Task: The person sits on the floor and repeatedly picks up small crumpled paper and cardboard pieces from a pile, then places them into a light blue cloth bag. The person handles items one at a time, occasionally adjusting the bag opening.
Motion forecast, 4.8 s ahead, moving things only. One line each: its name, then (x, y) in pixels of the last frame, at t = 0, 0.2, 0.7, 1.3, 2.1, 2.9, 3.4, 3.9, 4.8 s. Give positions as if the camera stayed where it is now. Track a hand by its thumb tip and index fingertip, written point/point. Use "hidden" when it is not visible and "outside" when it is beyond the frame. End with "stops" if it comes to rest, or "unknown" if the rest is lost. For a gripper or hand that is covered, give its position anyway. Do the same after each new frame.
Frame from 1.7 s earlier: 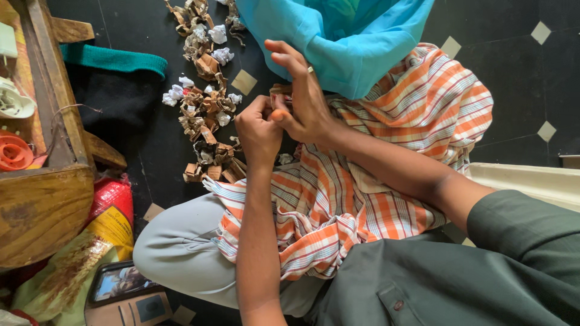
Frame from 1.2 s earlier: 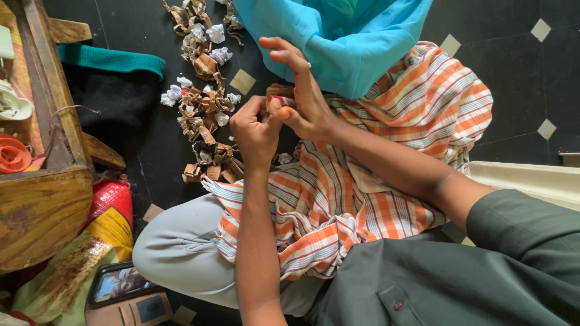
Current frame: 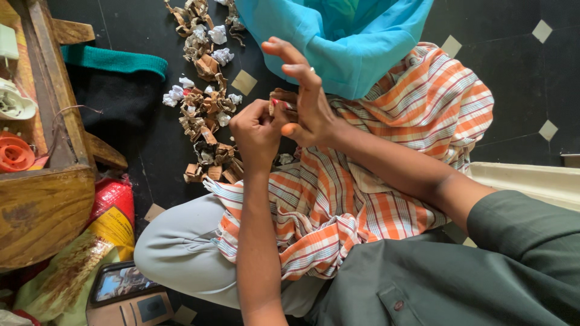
bunch of brown and red cardboard pieces: (283, 101) (279, 101) (286, 102) (264, 109) hidden hidden outside hidden hidden
left hand: (283, 101)/(273, 115) (278, 103)/(270, 115) (281, 106)/(276, 111) (253, 98)/(250, 119) (277, 108)/(278, 115) (219, 105)/(272, 117) (253, 95)/(279, 92) (269, 95)/(271, 81) (255, 91)/(259, 83)
right hand: (285, 128)/(285, 67) (279, 128)/(278, 66) (296, 130)/(294, 66) (256, 135)/(246, 82) (267, 112)/(262, 104) (279, 121)/(282, 125) (350, 3)/outside unknown

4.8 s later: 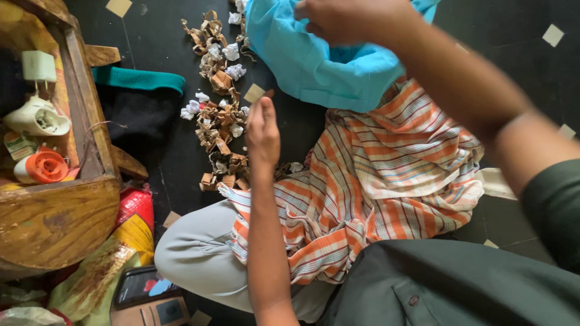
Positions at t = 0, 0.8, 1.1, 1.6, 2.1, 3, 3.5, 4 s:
bunch of brown cardboard scraps: (226, 172) (226, 172) (249, 168) (249, 157) (252, 147) (258, 151) stops
left hand: (261, 98)/(266, 92) (198, 138)/(168, 140) (244, 142)/(207, 134) (228, 147)/(198, 150) (241, 130)/(225, 127) (256, 111)/(253, 106) (258, 111)/(256, 102) (259, 109)/(263, 106)
right hand: (300, 38)/(296, 27) (294, 167)/(257, 148) (281, 162)/(255, 143) (293, 168)/(267, 139) (270, 135)/(259, 112) (260, 126)/(249, 102) (263, 116)/(259, 106) (267, 111)/(266, 106)

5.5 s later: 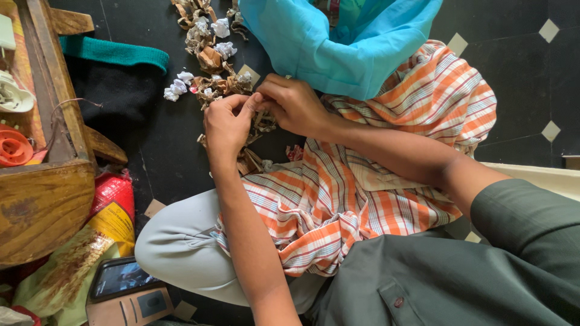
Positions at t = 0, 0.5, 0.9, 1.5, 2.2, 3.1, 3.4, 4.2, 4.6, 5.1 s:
left hand: (259, 93)/(254, 103) (252, 91)/(260, 107) (254, 93)/(254, 98) (256, 93)/(255, 112) (259, 94)/(260, 116) (261, 92)/(256, 99) (258, 91)/(261, 102) (254, 96)/(256, 102) (260, 107)/(253, 113) (260, 105)/(251, 106)
right hand: (262, 106)/(263, 98) (266, 99)/(255, 91) (257, 103)/(245, 88) (256, 116)/(242, 87) (257, 115)/(254, 94) (261, 103)/(265, 98) (258, 102)/(254, 87) (258, 113)/(241, 78) (266, 129)/(243, 95) (261, 114)/(261, 101)

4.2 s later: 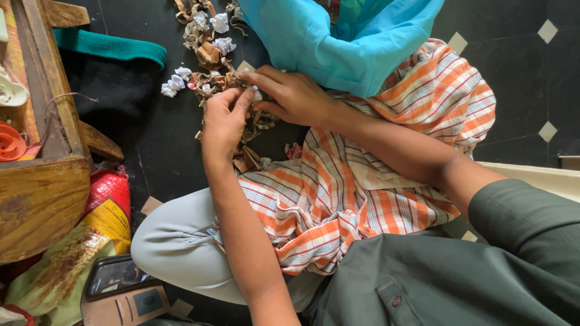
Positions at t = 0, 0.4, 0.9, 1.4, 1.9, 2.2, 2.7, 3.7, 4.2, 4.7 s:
small white paper scrap: (256, 93) (261, 110) (259, 103) (258, 97) (242, 92) hidden hidden (267, 78) (306, 42) outside
left hand: (254, 92)/(256, 99) (260, 104)/(252, 110) (260, 102)/(251, 103) (243, 85)/(242, 91) (234, 83)/(237, 86) (233, 82)/(236, 86) (233, 83)/(234, 87) (234, 85)/(234, 89) (236, 85)/(235, 89) (221, 87)/(216, 90)
right hand: (258, 110)/(241, 74) (265, 127)/(243, 92) (261, 111)/(261, 98) (259, 104)/(267, 98) (254, 107)/(242, 93) (253, 115)/(249, 96) (255, 107)/(249, 96) (270, 90)/(258, 84) unknown

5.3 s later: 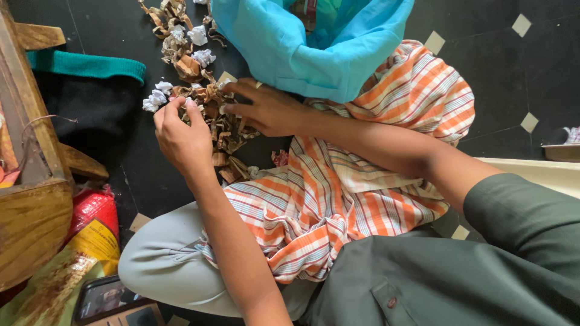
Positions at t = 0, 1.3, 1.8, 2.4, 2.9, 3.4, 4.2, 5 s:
crumpled tan paper strip: (214, 94) (197, 86) (216, 99) (216, 111) (225, 99) (228, 93) (219, 125) (227, 104)
left hand: (191, 103)/(183, 101) (174, 96)/(180, 85) (191, 94)/(203, 77) (201, 104)/(208, 79) (216, 105)/(220, 82) (218, 111)/(221, 80) (205, 96)/(216, 75) (240, 91)/(239, 79)
right hand: (249, 122)/(225, 111) (224, 116)/(201, 83) (231, 120)/(216, 79) (229, 126)/(220, 98) (234, 106)/(233, 87) (241, 100)/(240, 85) (228, 133)/(221, 114) (239, 107)/(235, 82)

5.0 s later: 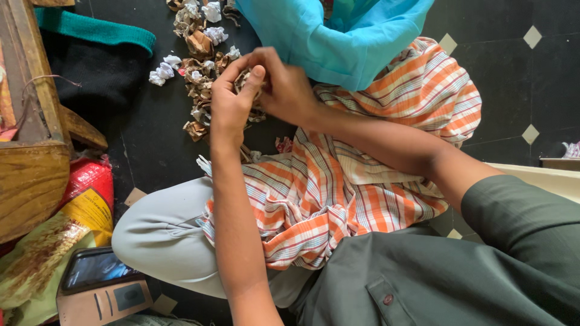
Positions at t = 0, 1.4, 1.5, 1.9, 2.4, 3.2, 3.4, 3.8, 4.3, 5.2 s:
crumpled tan paper strip: (244, 81) (232, 89) (233, 89) (252, 70) (249, 90) (227, 91) (227, 88) (209, 90) hidden hidden
left hand: (259, 69)/(258, 56) (245, 88)/(227, 56) (245, 87)/(229, 57) (234, 66)/(250, 71) (235, 64)/(251, 66) (247, 68)/(240, 51) (242, 64)/(244, 52) (211, 59)/(225, 57) (203, 66)/(226, 98) (204, 87)/(259, 49)
right hand: (255, 86)/(254, 58) (245, 111)/(232, 82) (245, 106)/(235, 83) (253, 77)/(253, 66) (248, 98)/(245, 83) (254, 109)/(240, 95) (251, 106)/(243, 69) (245, 113)/(245, 69) (246, 133)/(245, 94) (254, 113)/(249, 101)

